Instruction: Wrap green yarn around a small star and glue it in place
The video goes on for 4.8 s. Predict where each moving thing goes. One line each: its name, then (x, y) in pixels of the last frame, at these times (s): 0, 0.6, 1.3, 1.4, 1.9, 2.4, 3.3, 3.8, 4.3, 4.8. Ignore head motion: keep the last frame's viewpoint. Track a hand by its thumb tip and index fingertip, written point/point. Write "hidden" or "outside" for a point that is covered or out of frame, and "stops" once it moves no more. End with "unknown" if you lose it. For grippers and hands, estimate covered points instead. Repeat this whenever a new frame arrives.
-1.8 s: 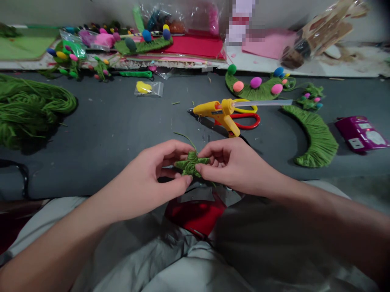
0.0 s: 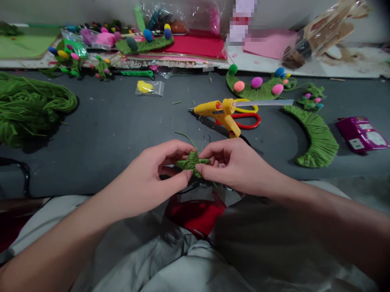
small green yarn-wrapped star: (193, 163) (193, 163) (194, 164) (194, 163) (193, 164) (192, 164) (192, 157) (185, 154) (152, 144) (152, 144)
left hand: (193, 174)/(200, 156) (191, 176)/(200, 154) (193, 172)/(200, 157) (194, 171)/(201, 157) (191, 176)/(201, 157) (194, 180)/(201, 155) (196, 166)/(193, 150) (183, 162)/(183, 144) (192, 159)/(184, 130) (209, 179)/(199, 159)
right hand: (201, 172)/(198, 171) (202, 171)/(198, 172) (200, 171)/(199, 171) (200, 171)/(198, 172) (200, 171)/(198, 170) (199, 170)/(199, 169) (192, 165)/(205, 164) (195, 153)/(195, 154) (196, 167)/(194, 164) (216, 182)/(218, 191)

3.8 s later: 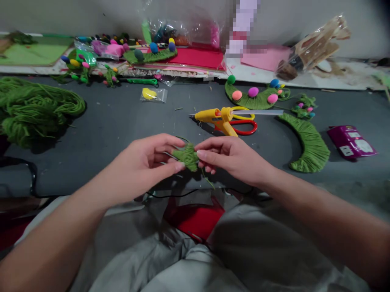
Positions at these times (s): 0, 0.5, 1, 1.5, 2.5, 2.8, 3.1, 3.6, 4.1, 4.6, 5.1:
small green yarn-wrapped star: (187, 157) (157, 147) stops
left hand: (184, 164)/(184, 148) (192, 161)/(186, 135) (208, 181)/(199, 162) (201, 166)/(197, 159) (202, 167)/(200, 163) (202, 165)/(198, 169) (199, 170)/(196, 161) (203, 184)/(199, 172) (199, 176)/(197, 159) (199, 175)/(192, 149) (196, 164)/(191, 147)
right hand: (195, 156)/(196, 157) (196, 169)/(194, 166) (215, 183)/(216, 192) (209, 159)/(213, 166) (212, 156)/(219, 165) (207, 162)/(199, 160) (201, 172)/(206, 171) (204, 178)/(209, 185) (208, 172)/(199, 173) (205, 177)/(205, 179) (201, 160)/(209, 173)

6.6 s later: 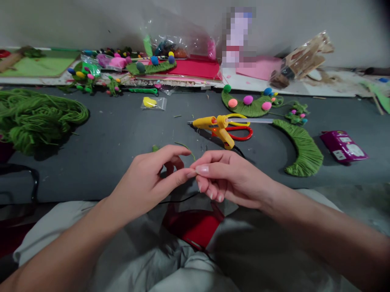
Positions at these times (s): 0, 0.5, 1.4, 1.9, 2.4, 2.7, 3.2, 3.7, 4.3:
small green yarn-wrapped star: (156, 149) (157, 152) (159, 154) (162, 153) (179, 157) (178, 159) (182, 162) (188, 156) (173, 166)
loose green yarn strand: (193, 155) (193, 155) (193, 155) (193, 155) (193, 155) (193, 155) (193, 155) (193, 155) (200, 161)
left hand: (192, 172)/(189, 157) (192, 169)/(187, 155) (162, 161)/(158, 145) (168, 160)/(163, 144) (187, 167)/(184, 155) (187, 175)/(187, 151) (187, 164)/(185, 162) (187, 140)/(190, 158) (177, 157)/(182, 154)
right hand: (195, 169)/(195, 172) (198, 169)/(192, 170) (198, 170)/(216, 175) (198, 173)/(214, 177) (186, 174)/(191, 172) (186, 169)/(193, 173) (186, 174)/(193, 175) (199, 162)/(200, 163) (202, 159)/(202, 159)

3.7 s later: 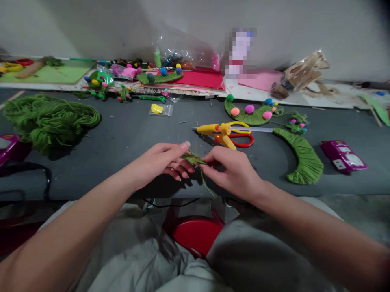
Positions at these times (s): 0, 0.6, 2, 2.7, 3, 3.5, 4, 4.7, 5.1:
small green yarn-wrapped star: (193, 160) (178, 169) (182, 166) (181, 166) (189, 167) (196, 169) (196, 167) stops
yellow hot glue gun: (218, 131) (218, 131) (218, 131) (218, 131) (218, 131) (218, 131) (228, 122) (227, 148) (228, 149)
loose green yarn strand: (202, 173) (203, 165) (133, 131) hidden hidden hidden hidden hidden hidden
left hand: (193, 145)/(195, 162) (182, 161)/(187, 158) (135, 130)/(129, 141) (171, 158)/(176, 159) (191, 177)/(185, 163) (195, 182)/(195, 163) (197, 179)/(192, 161) (198, 175)/(192, 159) (199, 175)/(192, 158)
right hand: (203, 166)/(204, 168) (206, 164)/(205, 164) (197, 172)/(193, 171) (187, 168)/(184, 171) (191, 160)/(192, 165) (232, 168)/(247, 170) (223, 140)/(227, 141) (223, 159)/(225, 168) (222, 161)/(225, 168)

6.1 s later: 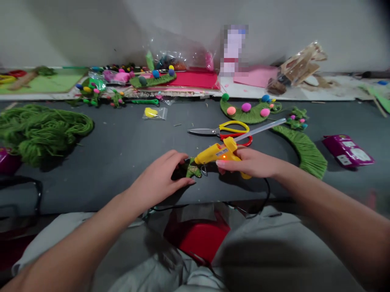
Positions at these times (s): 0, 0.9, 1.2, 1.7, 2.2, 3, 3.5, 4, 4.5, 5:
right hand: (215, 163)/(221, 173) (215, 163)/(220, 172) (215, 165)/(219, 172) (214, 166)/(220, 173) (212, 164)/(221, 172) (215, 163)/(226, 172) (217, 163)/(229, 171) (218, 163)/(230, 170) stops

